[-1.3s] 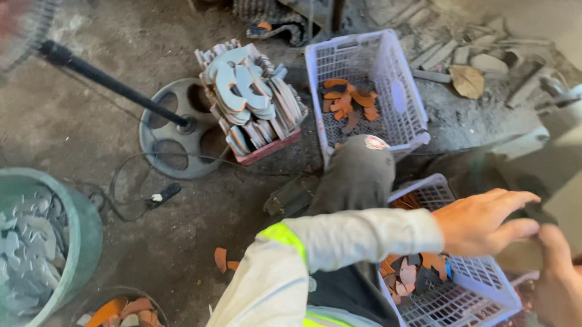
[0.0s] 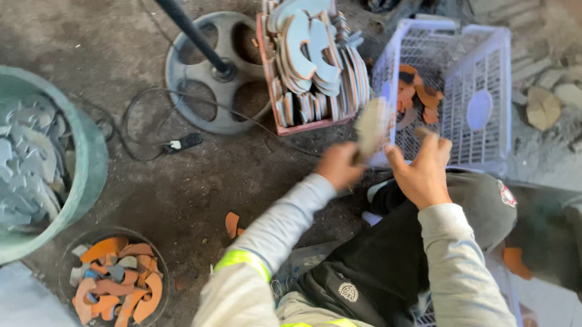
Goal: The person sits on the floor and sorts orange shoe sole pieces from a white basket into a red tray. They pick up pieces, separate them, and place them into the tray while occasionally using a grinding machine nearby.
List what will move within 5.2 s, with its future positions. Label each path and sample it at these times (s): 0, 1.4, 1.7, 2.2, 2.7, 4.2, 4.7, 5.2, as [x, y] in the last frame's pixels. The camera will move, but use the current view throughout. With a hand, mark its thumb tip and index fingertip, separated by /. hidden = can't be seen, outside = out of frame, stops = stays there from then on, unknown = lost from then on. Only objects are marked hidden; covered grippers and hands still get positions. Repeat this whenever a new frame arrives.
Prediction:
lavender plastic basket: [464, 291] [438, 272] [433, 271] [459, 292] [459, 292] [458, 295] [452, 286] [446, 282]
small stack of orange sole pieces: [517, 262] [517, 262] [505, 258] outside outside hidden hidden hidden
left hand: [364, 168]/[358, 157] [573, 318]/[581, 306] [478, 269]/[500, 257] outside outside [441, 316]/[450, 297] [436, 298]/[445, 286] [416, 252]/[416, 249]
right hand: [388, 148]/[419, 129] outside outside outside outside outside outside outside

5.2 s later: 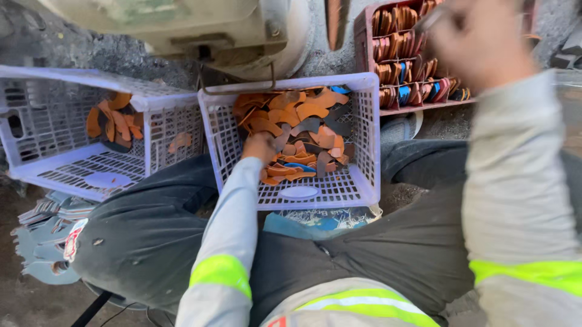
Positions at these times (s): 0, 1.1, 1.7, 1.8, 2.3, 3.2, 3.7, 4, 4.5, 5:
matched orange sole pieces: hidden hidden hidden hidden [357, 146] [346, 142] [336, 159] [331, 165] [319, 151] [328, 144]
left hand: [276, 146]/[276, 141] [283, 189]/[291, 181] [283, 144]/[254, 123] [296, 152]/[272, 125] [272, 125]/[265, 114] [279, 128]/[280, 124] [277, 107]/[257, 102] [262, 121]/[243, 109] [316, 145]/[315, 114] [294, 132]/[289, 115]
right hand: [404, 53]/[403, 54] [289, 156]/[302, 132] [330, 135]/[331, 129] [336, 144]/[337, 136] [367, 147]/[366, 138] [356, 142]/[356, 136] [346, 156]/[341, 148] [340, 166]/[341, 159] [325, 158]/[325, 146] [332, 157]/[339, 153]

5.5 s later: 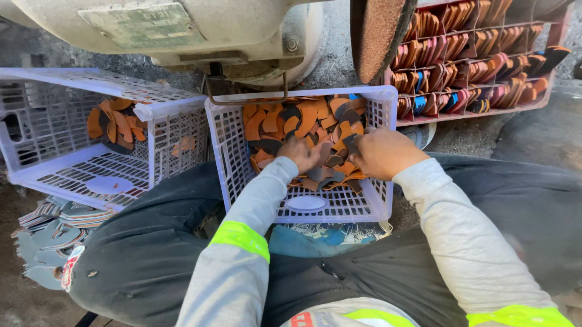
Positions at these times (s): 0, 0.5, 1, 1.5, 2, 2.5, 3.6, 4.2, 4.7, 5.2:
matched orange sole pieces: [350, 146] [352, 141] [325, 159] [297, 168] [212, 154] [187, 150] [264, 146] [278, 156] [286, 152] [290, 152]
left hand: [317, 152]/[305, 147] [314, 131]/[304, 121] [318, 156]/[318, 148] [281, 160]/[286, 137] [179, 130]/[189, 106] [148, 137]/[158, 117] [253, 124]/[256, 110] [264, 129]/[270, 114] [255, 130]/[264, 114] [268, 132]/[275, 117]
right hand: [355, 159]/[368, 155] [351, 152]/[359, 135] [330, 173]/[315, 140] [301, 203]/[290, 171] [300, 141]/[304, 130] [246, 124]/[272, 98] [278, 173]/[272, 145] [285, 186]/[278, 154] [302, 179]/[292, 140] [304, 164]/[296, 140]

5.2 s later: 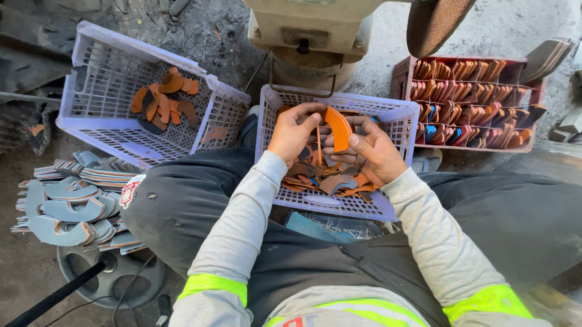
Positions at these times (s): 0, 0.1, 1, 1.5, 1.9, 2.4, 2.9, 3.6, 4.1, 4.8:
curved orange sole piece: [319, 145] [319, 146] [247, 139] [187, 133] stops
long wavy orange sole piece: hidden hidden hidden hidden hidden hidden [322, 146] [375, 138] [371, 123] [332, 143]
left hand: [317, 116]/[324, 107] [320, 119]/[325, 107] [232, 106]/[235, 95] [290, 117]/[294, 105] [291, 119]/[294, 107] [297, 127]/[298, 112] [291, 132]/[288, 122] [319, 122]/[316, 115] [340, 130]/[344, 122] [328, 135]/[333, 123]
right hand: [352, 137]/[342, 123] [350, 137]/[341, 123] [326, 147]/[329, 141] [294, 183]/[289, 163] [298, 180]/[294, 166] [297, 175]/[287, 171] [326, 146]/[331, 136] [392, 131]/[397, 123] [384, 133]/[391, 126] [336, 171]/[342, 161]

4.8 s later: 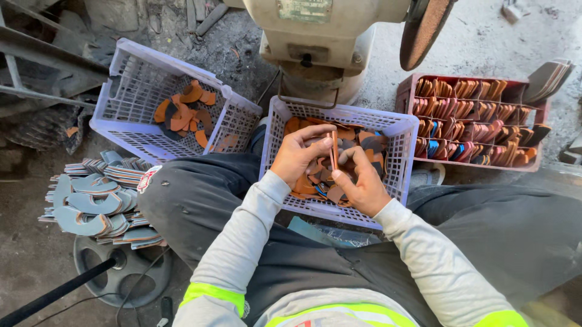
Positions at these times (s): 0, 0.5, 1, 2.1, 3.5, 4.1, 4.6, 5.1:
long wavy orange sole piece: [335, 151] [331, 161] [333, 143] [185, 128] stops
left hand: [327, 139]/[334, 130] [323, 130]/[330, 129] [324, 133]/[333, 117] [291, 137]/[289, 122] [304, 151]/[300, 145] [324, 165]/[326, 154] [312, 138]/[315, 123] [313, 140]/[313, 139]
right hand: [334, 173]/[341, 164] [335, 161]/[331, 157] [330, 171]/[335, 148] [337, 176]/[338, 169] [367, 140]/[369, 143] [376, 139]/[382, 140] [315, 149]/[324, 136] [329, 143]/[338, 139]

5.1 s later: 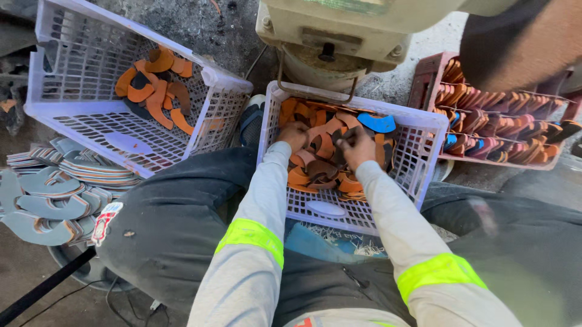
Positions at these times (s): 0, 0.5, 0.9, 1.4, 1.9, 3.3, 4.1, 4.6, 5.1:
orange and black sole pieces: hidden [358, 125] [350, 156] [368, 143] [322, 125] [307, 121] [309, 119] [305, 115] [308, 133]
left hand: [314, 128]/[314, 125] [362, 146]/[352, 129] [339, 169]/[342, 155] [358, 178]/[354, 154] [324, 118]/[320, 97] [310, 122]/[311, 102] [312, 126]/[313, 107] [307, 124]/[306, 104] [308, 114]/[306, 102]
right hand: [334, 135]/[344, 130] [364, 125]/[365, 122] [363, 164]/[357, 155] [365, 159]/[372, 148] [343, 128]/[342, 121] [288, 149]/[292, 131] [327, 136]/[332, 121] [315, 128]/[328, 118] [354, 135]/[360, 125]

